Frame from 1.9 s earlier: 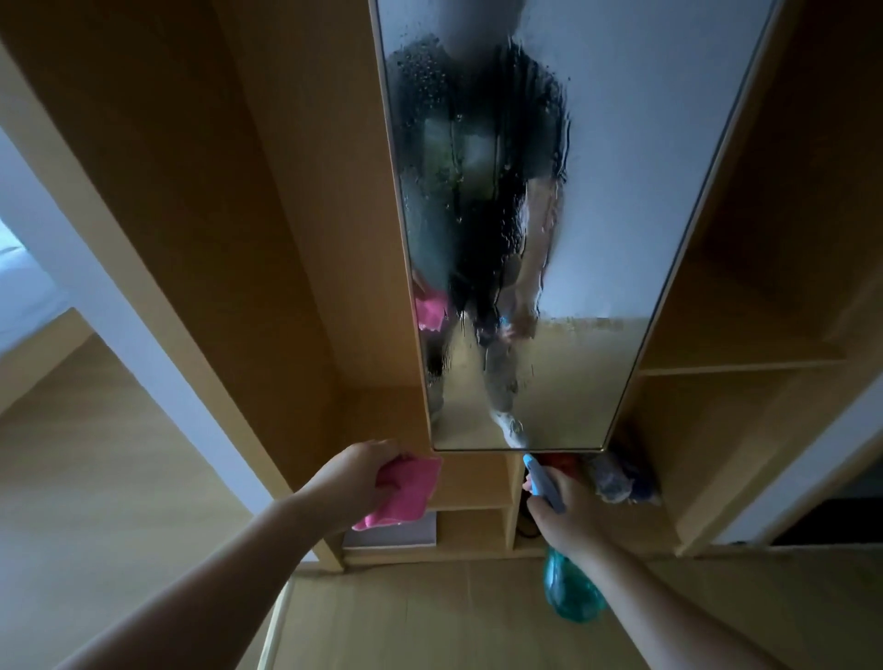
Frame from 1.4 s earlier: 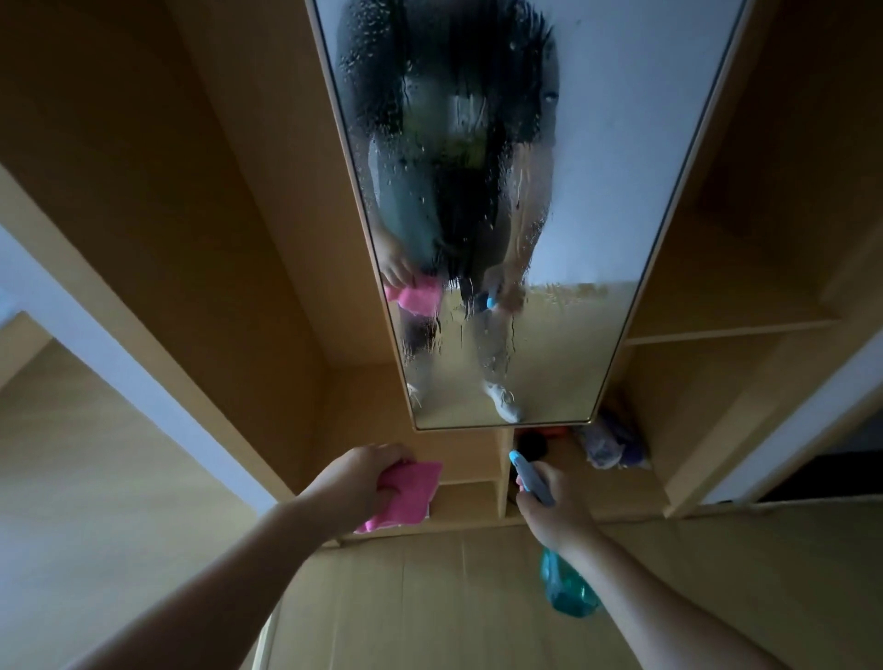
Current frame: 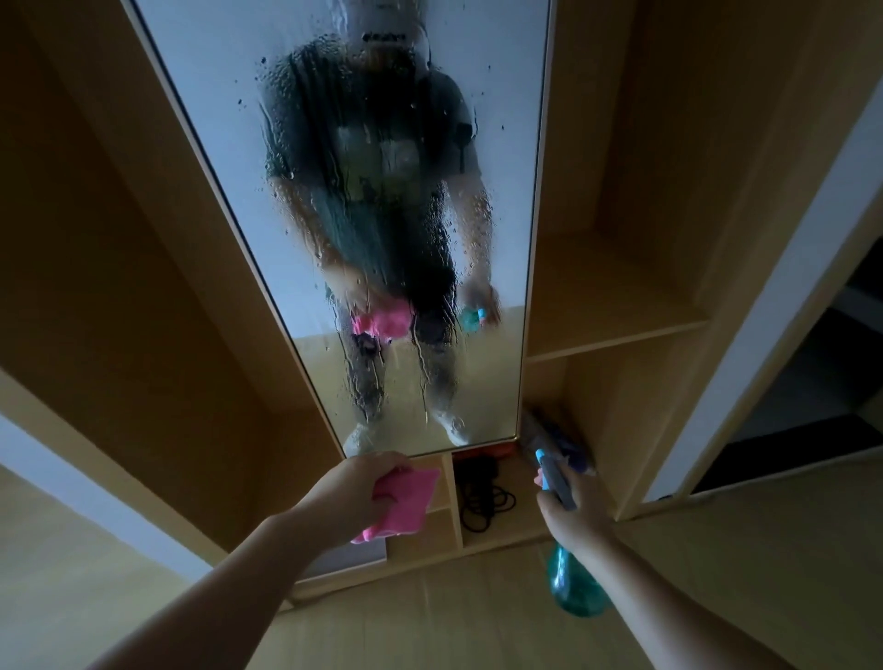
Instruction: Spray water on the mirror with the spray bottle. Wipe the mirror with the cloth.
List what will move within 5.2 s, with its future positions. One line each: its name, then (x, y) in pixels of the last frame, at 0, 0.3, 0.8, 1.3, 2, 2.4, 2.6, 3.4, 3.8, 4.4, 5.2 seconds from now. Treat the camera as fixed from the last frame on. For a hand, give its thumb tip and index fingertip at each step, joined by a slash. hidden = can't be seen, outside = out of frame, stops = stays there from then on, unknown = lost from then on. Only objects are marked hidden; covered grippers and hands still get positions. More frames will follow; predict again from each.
pink cloth: (403, 503) (401, 501) (314, 362) (233, 181) (516, 324) (605, 355) (615, 350) (627, 314) (614, 314) (608, 308) (628, 264)
green spray bottle: (570, 548) (575, 556) (505, 372) (480, 214) (663, 278) (732, 279) (706, 267) (629, 257) (594, 261) (587, 262) (586, 248)
left hand: (388, 495)/(416, 469) (388, 492)/(417, 472) (308, 347)/(333, 324) (206, 158)/(237, 123) (504, 306)/(534, 288) (598, 343)/(625, 326) (609, 340)/(634, 324) (624, 307)/(627, 290) (607, 308)/(605, 290) (603, 304)/(594, 282) (623, 258)/(611, 232)
right hand: (544, 494)/(537, 488) (544, 494)/(544, 500) (477, 316)/(465, 313) (423, 87)/(429, 114) (664, 205)/(669, 180) (737, 218)/(729, 202) (722, 211)/(715, 196) (635, 226)/(626, 214) (604, 234)/(593, 226) (592, 232)/(582, 229) (625, 248)/(607, 240)

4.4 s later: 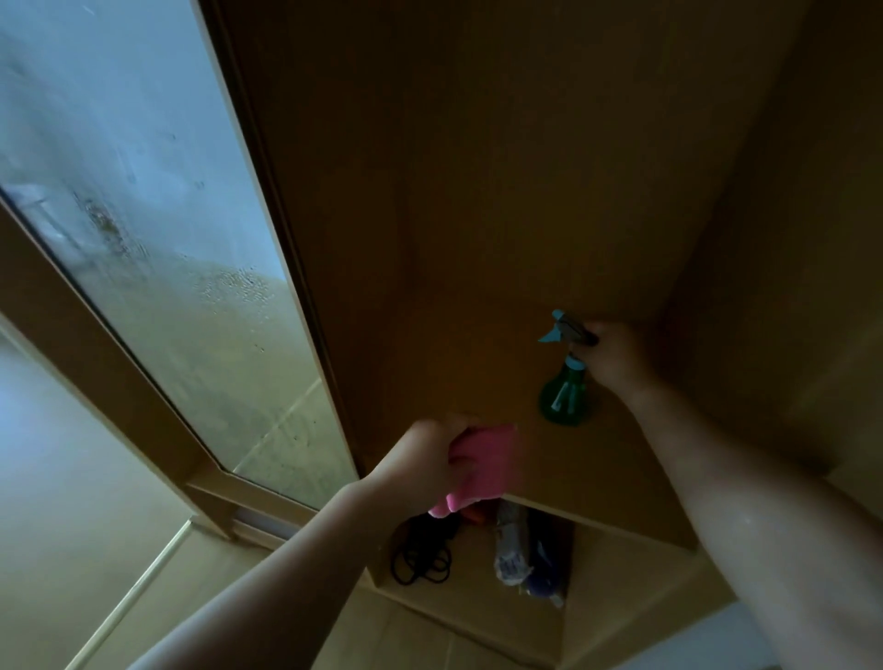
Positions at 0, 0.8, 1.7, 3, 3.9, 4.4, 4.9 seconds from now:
pink cloth: (479, 467) (427, 443) outside outside outside outside outside
green spray bottle: (568, 374) (576, 356) (576, 356) (576, 356) hidden hidden hidden
left hand: (472, 458)/(487, 420) (419, 431)/(426, 384) outside/(1, 403) outside outside outside outside
right hand: (571, 343)/(566, 332) (437, 417)/(421, 391) outside unknown

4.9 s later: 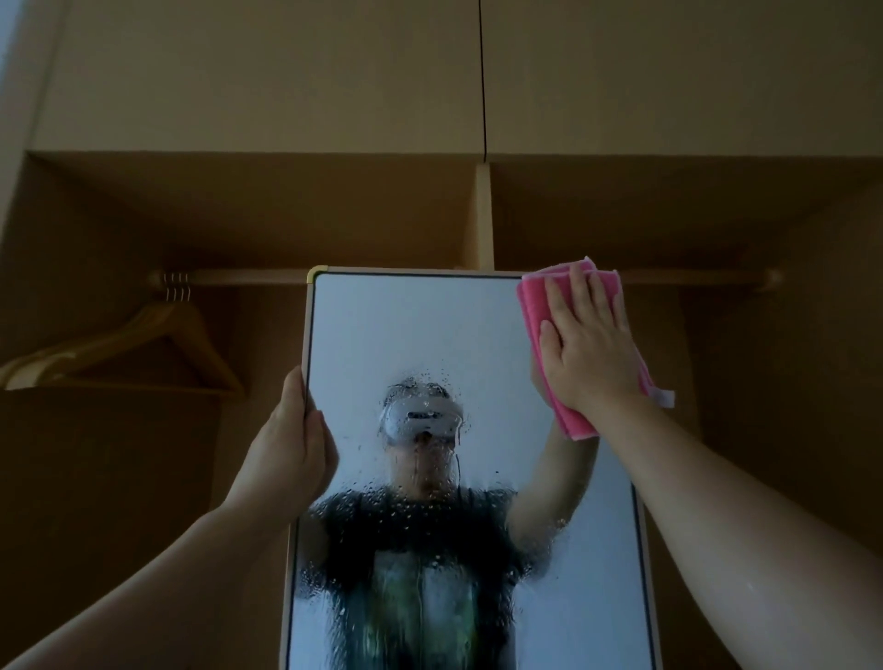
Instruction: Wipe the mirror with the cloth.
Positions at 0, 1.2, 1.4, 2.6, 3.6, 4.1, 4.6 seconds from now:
pink cloth: (584, 347) (579, 465) (575, 460) (530, 346) (497, 494) (468, 392) (459, 335)
left hand: (318, 403)/(317, 371) (302, 461)/(316, 430) (300, 462)/(313, 417) (302, 462)/(310, 411) (302, 463)/(299, 404) stops
right hand: (546, 318)/(554, 275) (537, 465)/(533, 412) (536, 462)/(530, 408) (493, 343)/(493, 297) (455, 501)/(452, 441) (428, 392)/(424, 343) (417, 332)/(418, 285)

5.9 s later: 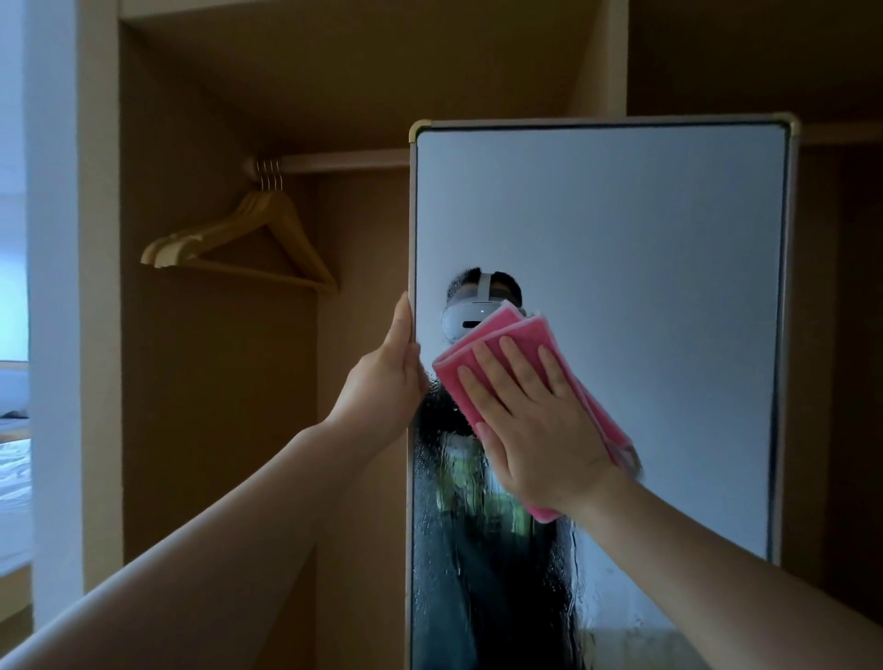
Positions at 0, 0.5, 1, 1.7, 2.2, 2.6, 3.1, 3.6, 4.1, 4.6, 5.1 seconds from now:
pink cloth: (528, 409) (512, 325) (479, 200) (472, 312) (471, 346) (469, 346) (469, 366) (463, 465) (468, 554) (476, 551) (547, 446)
left hand: (418, 343)/(405, 281) (414, 351)/(410, 288) (411, 346)/(404, 287) (403, 372)/(426, 308) (388, 481)/(400, 424) (390, 554)/(405, 495) (413, 614)/(410, 509) (419, 636)/(413, 507) (405, 648)/(430, 516) (417, 651)/(430, 518) (423, 642)/(435, 533)
right hand: (480, 420)/(466, 360) (462, 328)/(450, 275) (428, 200)/(429, 146) (421, 315)/(426, 256) (431, 354)/(426, 297) (432, 353)/(427, 297) (425, 378)/(427, 320) (423, 477)/(425, 413) (424, 570)/(432, 504) (441, 568)/(437, 501) (507, 451)/(504, 391)

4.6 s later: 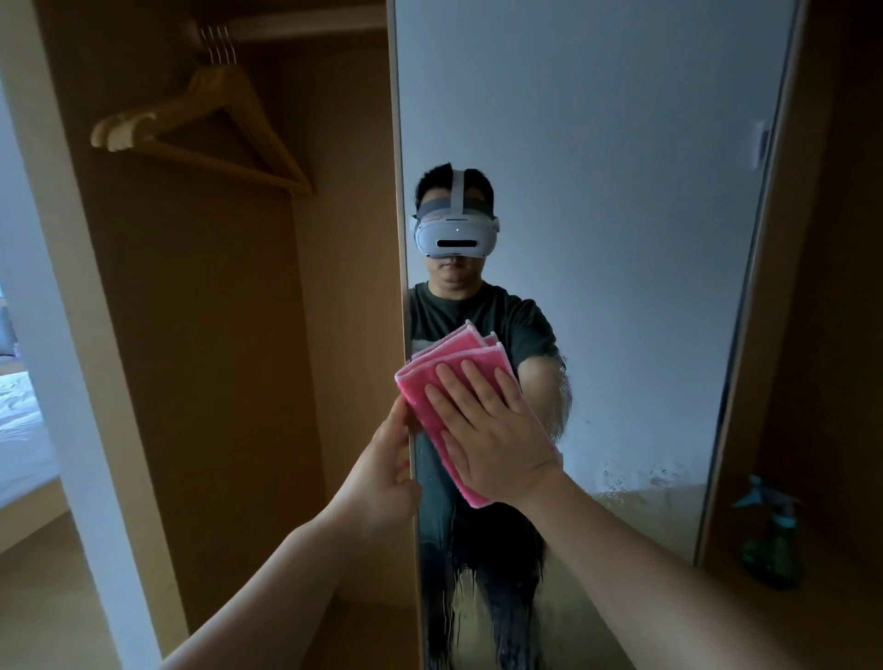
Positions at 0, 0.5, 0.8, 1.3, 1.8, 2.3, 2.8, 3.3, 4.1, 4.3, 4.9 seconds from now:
pink cloth: (470, 412) (535, 315) (539, 310) (561, 389) (575, 448) (626, 359) (665, 330) (676, 436) (695, 297) (695, 299) (667, 457)
left hand: (424, 487)/(428, 384) (428, 482)/(433, 399) (444, 475)/(426, 387) (418, 477)/(417, 386) (405, 483)/(416, 397) (405, 484)/(445, 403) (403, 484)/(421, 397) (400, 485)/(442, 411) (402, 487)/(443, 414) (405, 492)/(438, 423) (415, 491)/(429, 405)
right hand: (440, 428)/(433, 373) (497, 322)/(493, 267) (506, 320)/(506, 263) (529, 396)/(538, 341) (547, 463)/(543, 410) (594, 370)/(586, 313) (626, 334)/(640, 280) (640, 440)/(663, 387) (655, 294)/(682, 235) (654, 300)/(679, 240) (627, 474)/(634, 415)

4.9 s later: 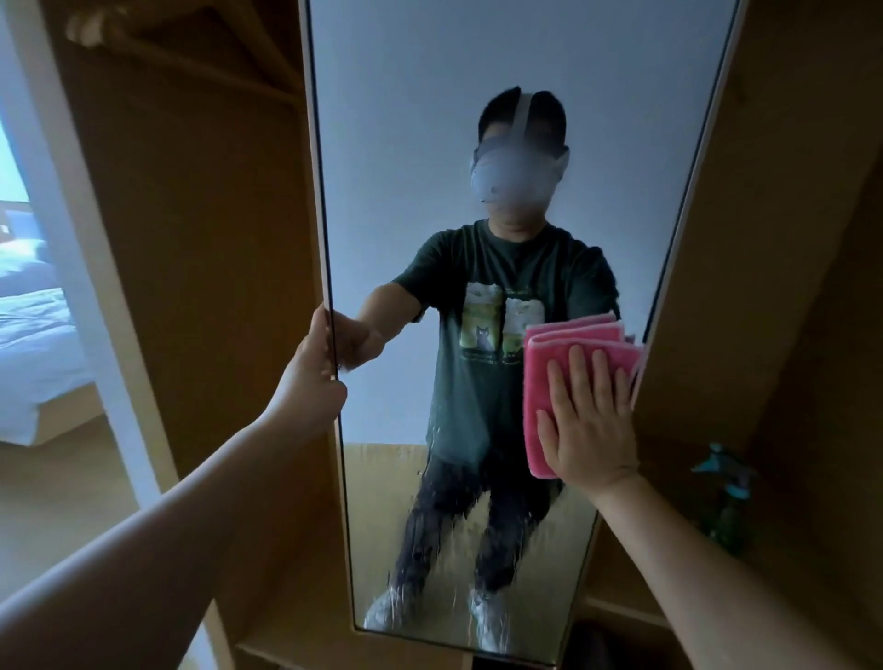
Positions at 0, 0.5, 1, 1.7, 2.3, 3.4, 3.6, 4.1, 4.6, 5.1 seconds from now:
pink cloth: (579, 395) (577, 408) (577, 410) (579, 431) (565, 503) (527, 437) (533, 420) (511, 460) (476, 541) (468, 496)
left hand: (333, 390)/(351, 313) (336, 446)/(363, 380) (340, 450)/(355, 415) (339, 465)/(348, 442) (342, 474)/(353, 446) (340, 473)/(342, 440) stops
right hand: (540, 407)/(556, 351) (538, 419)/(552, 367) (539, 404)/(554, 360) (543, 427)/(562, 377) (533, 495)/(554, 452) (493, 437)/(504, 383) (494, 413)/(511, 363) (477, 456)/(490, 411) (444, 531)/(453, 492) (439, 491)/(443, 446)

